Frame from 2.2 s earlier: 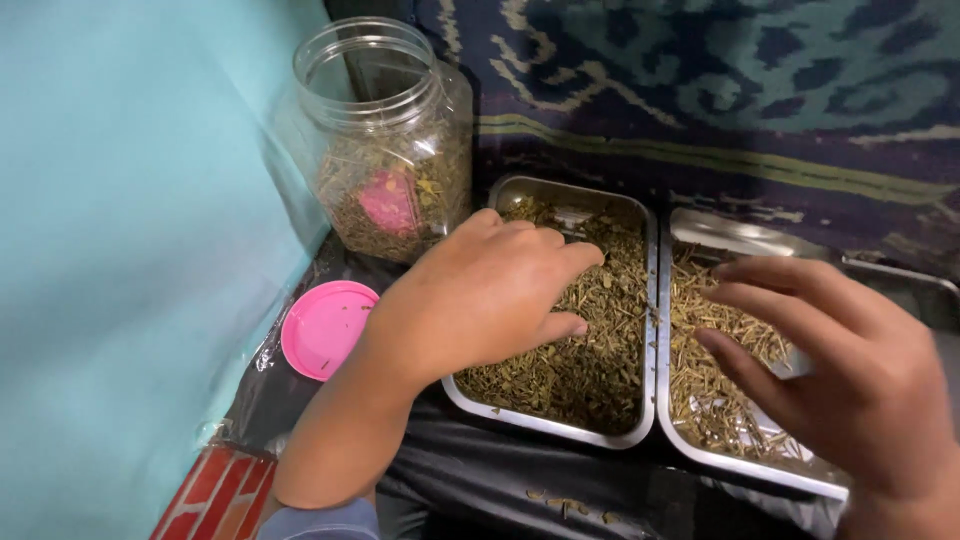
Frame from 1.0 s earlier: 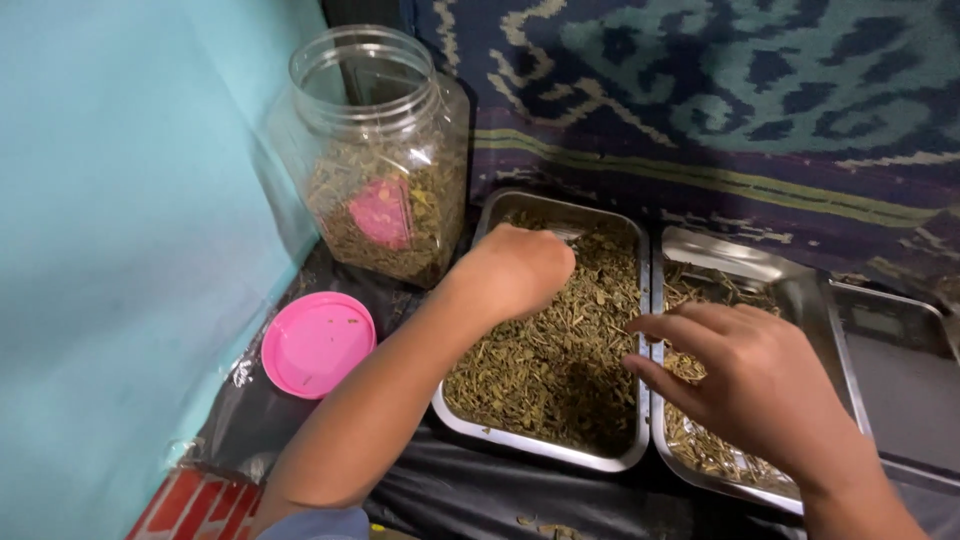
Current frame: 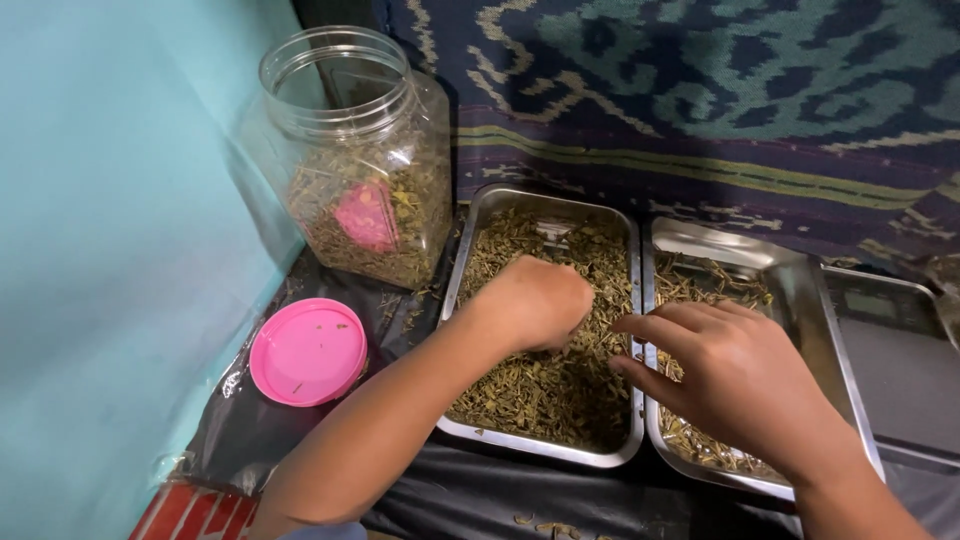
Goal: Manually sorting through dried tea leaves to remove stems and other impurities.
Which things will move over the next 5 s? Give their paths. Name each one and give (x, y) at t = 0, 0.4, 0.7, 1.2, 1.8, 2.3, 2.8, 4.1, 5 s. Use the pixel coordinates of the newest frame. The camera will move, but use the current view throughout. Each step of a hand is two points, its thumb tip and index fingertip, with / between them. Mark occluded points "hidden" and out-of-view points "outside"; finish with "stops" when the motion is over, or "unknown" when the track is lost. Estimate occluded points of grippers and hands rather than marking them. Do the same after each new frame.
thin dried tea stem: hidden (591, 304) (605, 324) (631, 323) (708, 297) hidden hidden hidden hidden
small dried tea leaf: hidden hidden hidden hidden hidden (632, 326) (370, 44) hidden hidden
left hand: (552, 327)/(549, 327) (571, 309)/(546, 322) (595, 328)/(569, 329) (558, 310)/(541, 302) (538, 287)/(509, 279) (634, 343)/(603, 340) (370, 51)/(367, 48) (542, 298)/(548, 236) (551, 309)/(552, 255)
right hand: (615, 366)/(622, 334) (610, 350)/(625, 322) (610, 339)/(621, 330) (637, 328)/(655, 327) (706, 310)/(714, 306) (634, 339)/(643, 329) (607, 352)/(620, 343) (551, 386)/(550, 352) (572, 415)/(561, 398)

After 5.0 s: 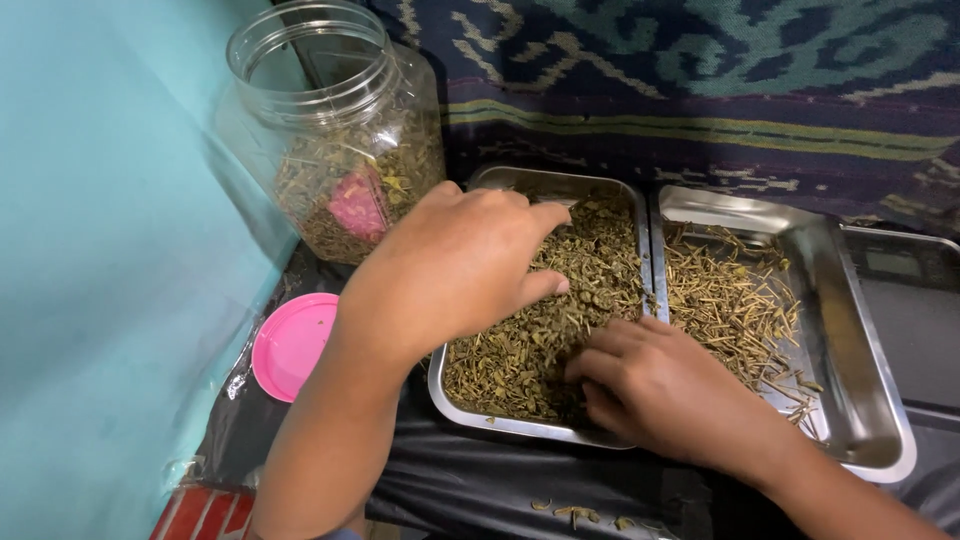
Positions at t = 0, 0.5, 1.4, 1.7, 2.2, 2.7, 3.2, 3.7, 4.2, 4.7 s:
left hand: (555, 288)/(553, 231) (584, 310)/(563, 272) (587, 310)/(570, 268) (586, 309)/(566, 273) (586, 310)/(567, 273) (586, 310)/(568, 274) (590, 315)/(569, 278) (599, 320)/(586, 282) stops
right hand: (584, 396)/(572, 379) (582, 419)/(553, 390) (565, 422)/(543, 386) (563, 413)/(543, 385) (561, 404)/(554, 383) (557, 420)/(547, 394) stops

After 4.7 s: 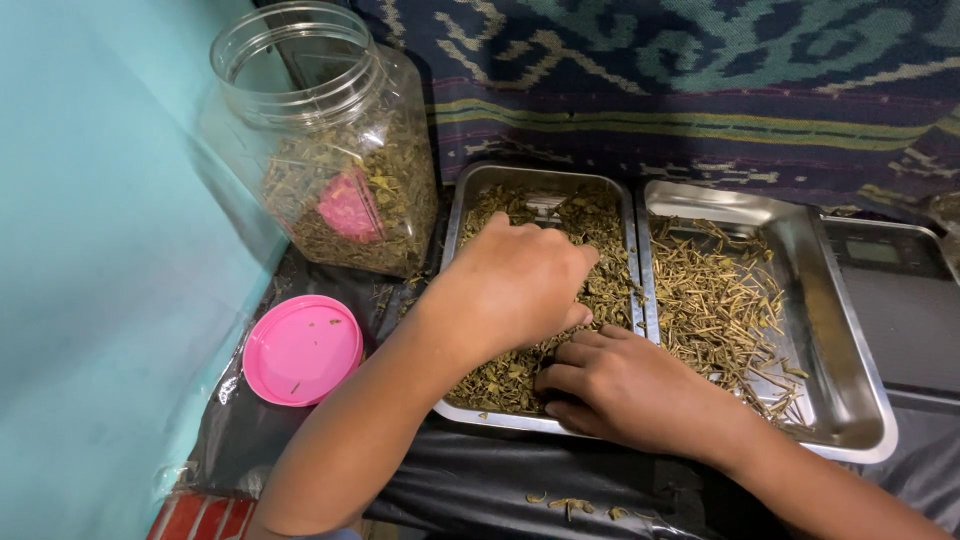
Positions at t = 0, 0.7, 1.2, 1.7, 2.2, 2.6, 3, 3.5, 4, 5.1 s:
left hand: (587, 315)/(576, 280) (589, 315)/(573, 287) (588, 315)/(573, 289) (589, 315)/(573, 290) (589, 316)/(577, 291) (589, 315)/(580, 290) (600, 328)/(582, 307) (580, 309)/(567, 273) (568, 279)/(571, 256) (613, 331)/(592, 295)
right hand: (548, 411)/(542, 388) (545, 412)/(543, 390) (543, 412)/(542, 391) (542, 412)/(544, 391) (543, 407)/(545, 388) (543, 409)/(543, 390) (545, 407)/(546, 390) (547, 402)/(554, 392) (592, 357)/(603, 345) (631, 296)/(620, 297)

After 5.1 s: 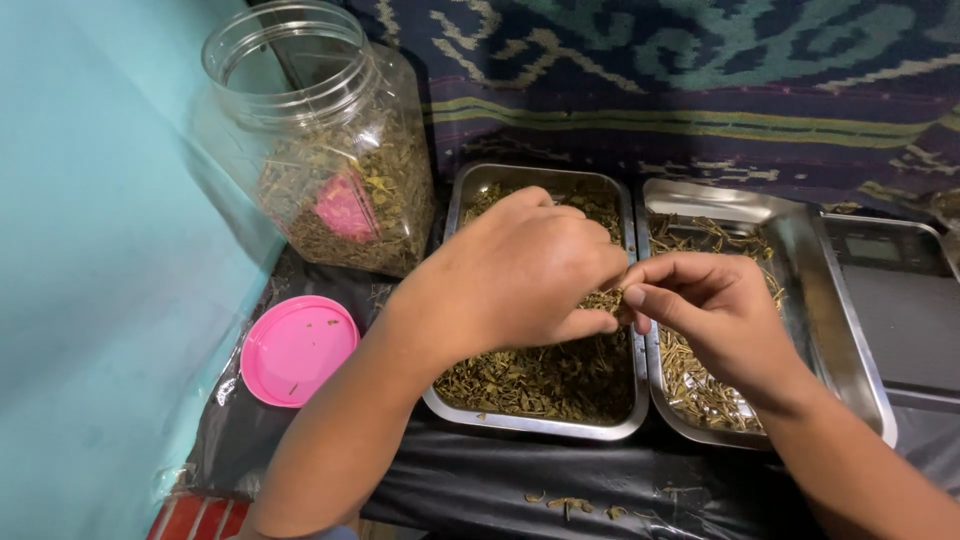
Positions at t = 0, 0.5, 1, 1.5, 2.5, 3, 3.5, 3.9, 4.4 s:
small dried tea leaf: (617, 291) (611, 284) (616, 294) (520, 212) (288, 14) hidden hidden hidden hidden
left hand: (610, 330)/(589, 294) (608, 279)/(572, 285) (620, 287)/(582, 296) (585, 221)/(550, 226) (290, 22)/(288, 37) (497, 95)/(476, 60) (556, 295)/(539, 258) (582, 319)/(572, 291) (600, 303)/(564, 301)
right hand: (628, 295)/(618, 296) (642, 286)/(608, 282) (622, 304)/(613, 298) (602, 318)/(599, 311) (556, 387)/(549, 355) (572, 382)/(562, 340) (572, 353)/(575, 341) (599, 316)/(591, 312) (620, 304)/(605, 299)

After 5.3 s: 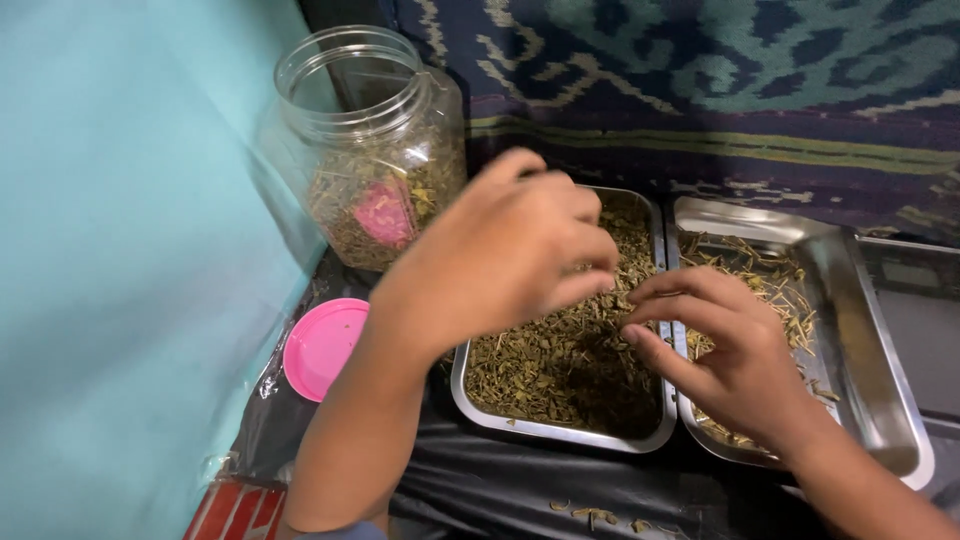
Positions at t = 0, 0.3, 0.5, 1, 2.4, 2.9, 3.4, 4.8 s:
small dried tea leaf: (501, 139) (438, 62) (369, 55) hidden hidden hidden hidden hidden
small dried tea leaf: hidden hidden hidden hidden (623, 308) (390, 39) (352, 51) hidden
left hand: (612, 289)/(601, 279) (438, 62)/(416, 61) (355, 55)/(349, 51) (601, 287)/(601, 252) (620, 300)/(588, 307) (378, 51)/(377, 63) (334, 63)/(346, 73) (588, 315)/(574, 276)
right hand: (627, 334)/(630, 324) (615, 351)/(615, 336) (612, 354)/(612, 339) (623, 371)/(618, 320) (630, 320)/(642, 312) (614, 346)/(605, 307) (611, 347)/(621, 337) (769, 298)/(770, 279)

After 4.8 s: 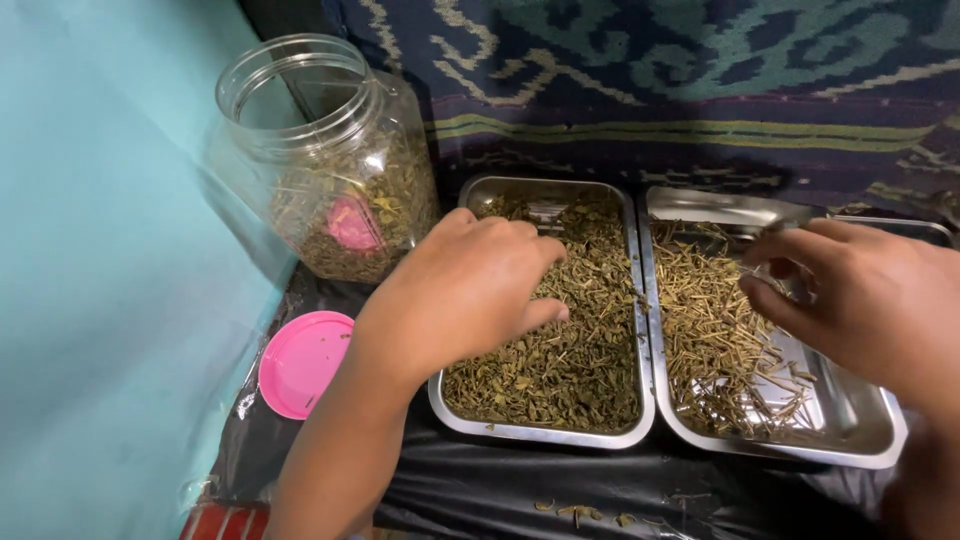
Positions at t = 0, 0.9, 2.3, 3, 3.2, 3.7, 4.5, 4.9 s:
left hand: (560, 316)/(546, 277) (520, 260)/(534, 295) (575, 320)/(571, 285) (550, 287)/(548, 312) (539, 275)/(541, 310) (572, 287)/(546, 314) (526, 291)/(508, 283) (542, 312)/(546, 338)
right hand: (742, 285)/(743, 266) (662, 352)/(656, 300) (669, 298)/(676, 292) (721, 327)/(714, 265) (728, 324)/(725, 265) (695, 348)/(679, 289) (668, 365)/(652, 308) (663, 373)/(647, 310)

